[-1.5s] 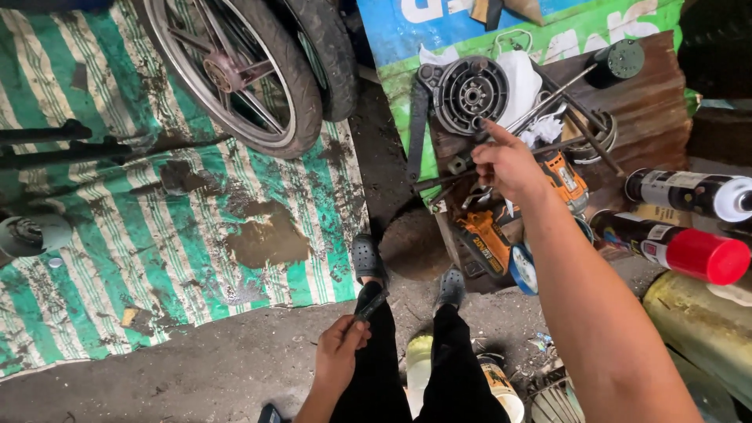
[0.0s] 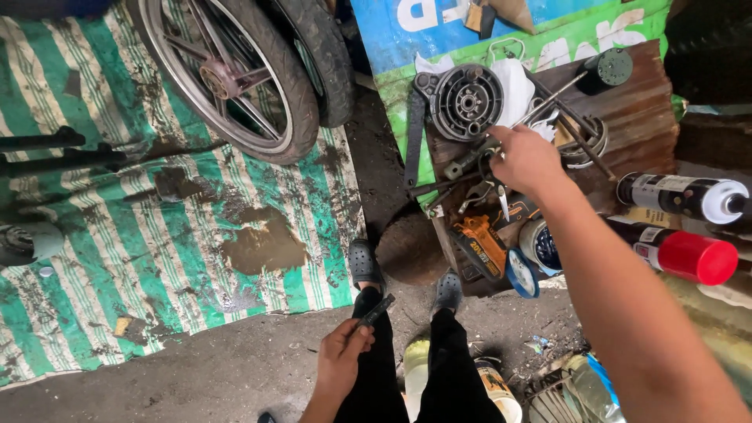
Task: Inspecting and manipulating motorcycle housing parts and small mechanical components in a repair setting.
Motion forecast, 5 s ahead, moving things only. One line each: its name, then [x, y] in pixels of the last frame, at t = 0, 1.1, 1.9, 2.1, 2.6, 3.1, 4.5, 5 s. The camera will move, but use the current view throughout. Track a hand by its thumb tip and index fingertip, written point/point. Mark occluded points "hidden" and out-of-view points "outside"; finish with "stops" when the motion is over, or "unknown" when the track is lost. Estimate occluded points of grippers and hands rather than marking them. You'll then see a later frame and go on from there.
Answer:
short dark metal brake cam shaft: [375, 313] [383, 313] [395, 316] [389, 313] [377, 313] stops
left hand: [365, 328]/[373, 330] [370, 330]/[377, 331] [382, 332]/[390, 335] [377, 330]/[384, 333] [365, 329]/[373, 332] stops
right hand: [498, 161]/[490, 127] [573, 277]/[565, 246] [585, 254]/[569, 214] [516, 209]/[515, 162] [470, 163]/[475, 130] [505, 151]/[469, 128] [465, 167]/[502, 121] [438, 164]/[480, 123]

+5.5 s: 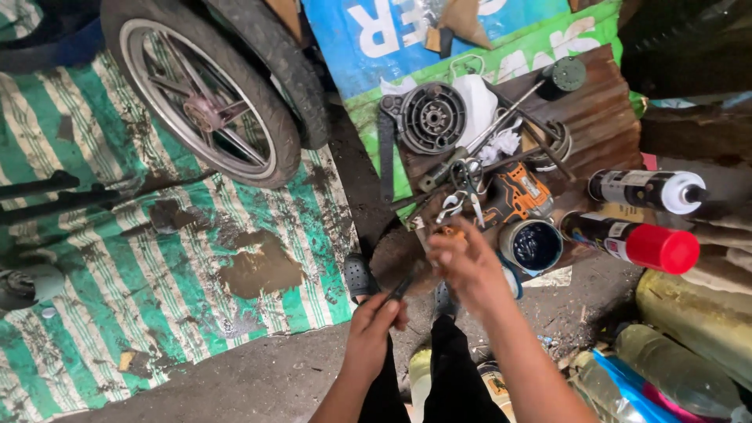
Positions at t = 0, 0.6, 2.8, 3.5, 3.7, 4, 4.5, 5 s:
round gray brake backing plate with flat metal arm: [432, 119] [432, 119] [280, 390] outside outside outside outside outside
short dark metal brake cam shaft: [401, 288] [516, 266] [536, 336] outside outside outside outside outside
left hand: [395, 304]/[407, 305] [447, 238]/[439, 227] outside/[290, 382] outside outside outside outside outside
right hand: [442, 255]/[451, 216] [503, 281]/[526, 250] [542, 351]/[523, 317] outside outside outside outside outside

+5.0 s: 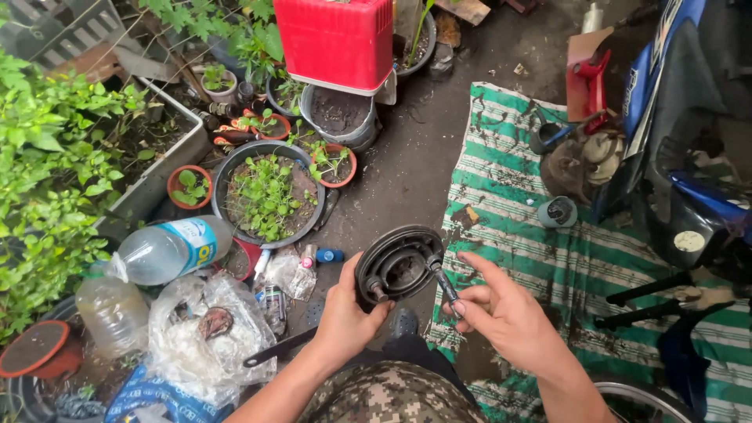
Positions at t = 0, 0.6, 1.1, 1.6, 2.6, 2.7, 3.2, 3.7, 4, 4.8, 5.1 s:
round gray brake backing plate with flat metal arm: [399, 266] [391, 246] [391, 252] [397, 252] [405, 261] [404, 261] [401, 271] [427, 321] [433, 322] [436, 299] [441, 304]
short dark metal brake cam shaft: [447, 287] [432, 259] [445, 264] [448, 263] [454, 260] [452, 261] [450, 271] [460, 285] [468, 294] [471, 261] [477, 268]
left hand: [392, 300]/[371, 249] [379, 279]/[368, 230] [383, 287]/[366, 240] [383, 287]/[372, 242] [385, 295]/[373, 250] [387, 296]/[372, 249] [379, 305]/[368, 262] [390, 345]/[412, 348] [400, 351]/[421, 352] [391, 328]/[417, 325] [399, 333]/[422, 332]
right hand: [459, 299]/[463, 248] [441, 272]/[462, 228] [460, 299]/[481, 269] [456, 290]/[482, 263] [455, 270]/[487, 244] [454, 270]/[485, 245] [448, 282]/[480, 252] [456, 290]/[460, 269] [464, 298]/[458, 286] [498, 266]/[461, 262] [498, 265]/[454, 262]

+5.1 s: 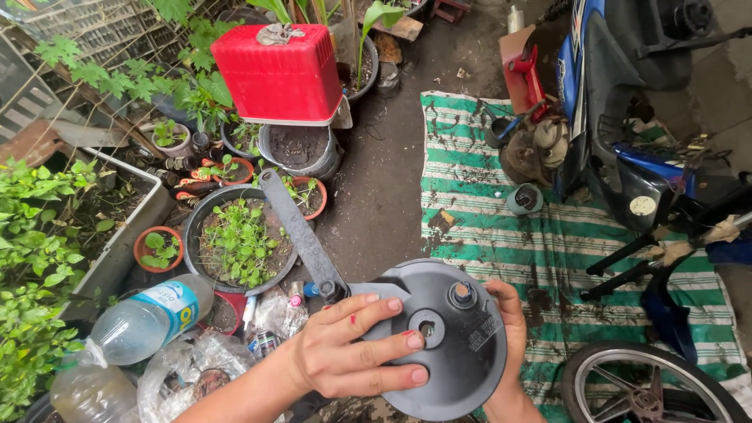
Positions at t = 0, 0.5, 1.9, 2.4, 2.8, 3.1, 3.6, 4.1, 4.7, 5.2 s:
round gray brake backing plate with flat metal arm: [435, 336] [445, 328] [439, 325] [441, 330] [443, 332] [449, 335] [446, 336] [439, 336] [441, 345] [439, 354]
short dark metal brake cam shaft: [462, 291] [474, 281] hidden hidden [475, 295] [485, 297] [476, 293] [465, 286] [468, 296] [477, 317]
left hand: [400, 378]/[422, 372] [413, 373]/[434, 368] [400, 369]/[419, 365] [403, 380]/[426, 372] [401, 377]/[424, 370] [413, 378]/[430, 374] [406, 381]/[426, 374] [403, 382]/[424, 374] [402, 392]/[421, 383] [415, 403]/[426, 399]
right hand: [480, 283]/[439, 291] [495, 284]/[440, 292] unknown

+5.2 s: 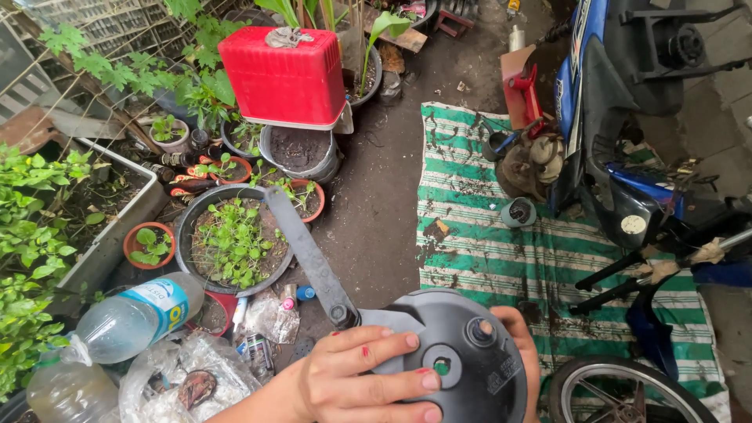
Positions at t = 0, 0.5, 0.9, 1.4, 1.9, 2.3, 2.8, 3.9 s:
round gray brake backing plate with flat metal arm: [447, 363] [446, 354] [438, 350] [431, 337] [383, 251] [409, 251] [414, 253] [391, 231]
short dark metal brake cam shaft: [484, 328] [478, 310] [471, 314] [477, 316] [483, 318] [498, 293] [492, 280] [509, 275]
left hand: [422, 412]/[434, 409] [403, 407]/[429, 390] [394, 398]/[415, 391] [389, 368]/[399, 343] [379, 304]/[359, 265] [394, 304]/[383, 270] [396, 300]/[385, 248] [379, 273]/[368, 232]
right hand: [481, 312]/[404, 336] [477, 367]/[417, 373] [494, 304]/[424, 298] [498, 354]/[524, 341] [517, 343]/[535, 325] [532, 325]/[564, 312] [514, 317]/[550, 304] [539, 304]/[562, 288]

